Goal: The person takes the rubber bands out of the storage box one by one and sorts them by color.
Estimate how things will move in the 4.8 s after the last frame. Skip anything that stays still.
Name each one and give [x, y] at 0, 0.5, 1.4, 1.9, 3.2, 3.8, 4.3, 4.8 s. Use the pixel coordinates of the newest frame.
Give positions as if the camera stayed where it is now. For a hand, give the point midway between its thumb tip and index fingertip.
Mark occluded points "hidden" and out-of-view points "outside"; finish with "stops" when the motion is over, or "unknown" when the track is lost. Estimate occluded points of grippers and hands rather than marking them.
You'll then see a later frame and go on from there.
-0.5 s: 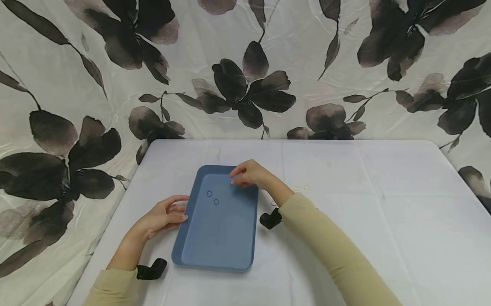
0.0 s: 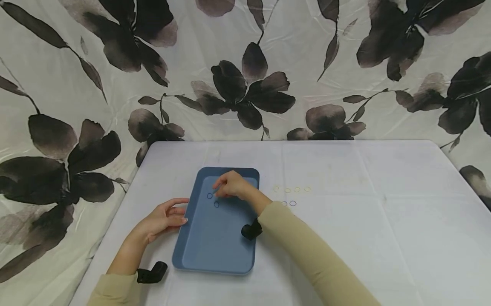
blue rubber band: [209, 196] [209, 196] [209, 197] [213, 191] [228, 189] [235, 187] [253, 186] [265, 184]
right hand: [209, 192] [206, 192] [204, 196] [207, 188] [221, 184] [228, 180] [246, 179] [258, 176]

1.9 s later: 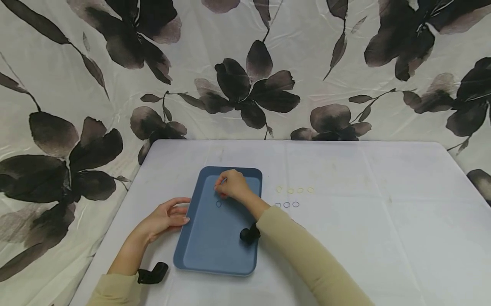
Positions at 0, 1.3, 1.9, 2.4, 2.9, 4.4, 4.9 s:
blue rubber band: [216, 191] [230, 189] [238, 188] [256, 186] [269, 185] [299, 190] [304, 197]
right hand: [209, 188] [224, 184] [231, 180] [249, 180] [261, 176] [293, 186] [298, 194]

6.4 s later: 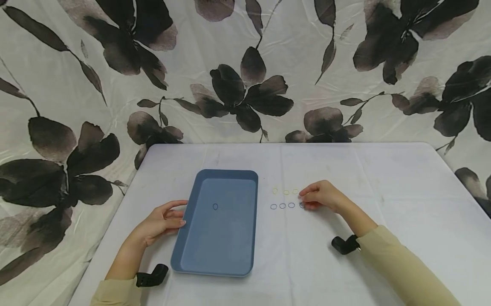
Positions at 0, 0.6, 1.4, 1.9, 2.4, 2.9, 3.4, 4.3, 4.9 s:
blue rubber band: [215, 207] [215, 207] [215, 207] [215, 207] [215, 207] [216, 207] [217, 208] [230, 193] [238, 191]
right hand: [293, 197] [272, 187] [231, 189] [213, 196] [212, 202] [209, 205] [211, 205] [223, 188] [231, 186]

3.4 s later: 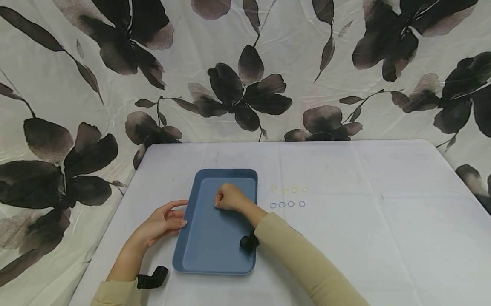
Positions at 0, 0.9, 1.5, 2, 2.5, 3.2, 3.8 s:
blue rubber band: [216, 207] [229, 193] [237, 191] [249, 190] [265, 189] [292, 194] [309, 199]
right hand: [210, 205] [221, 187] [230, 186] [242, 185] [258, 183] [285, 191] [301, 197]

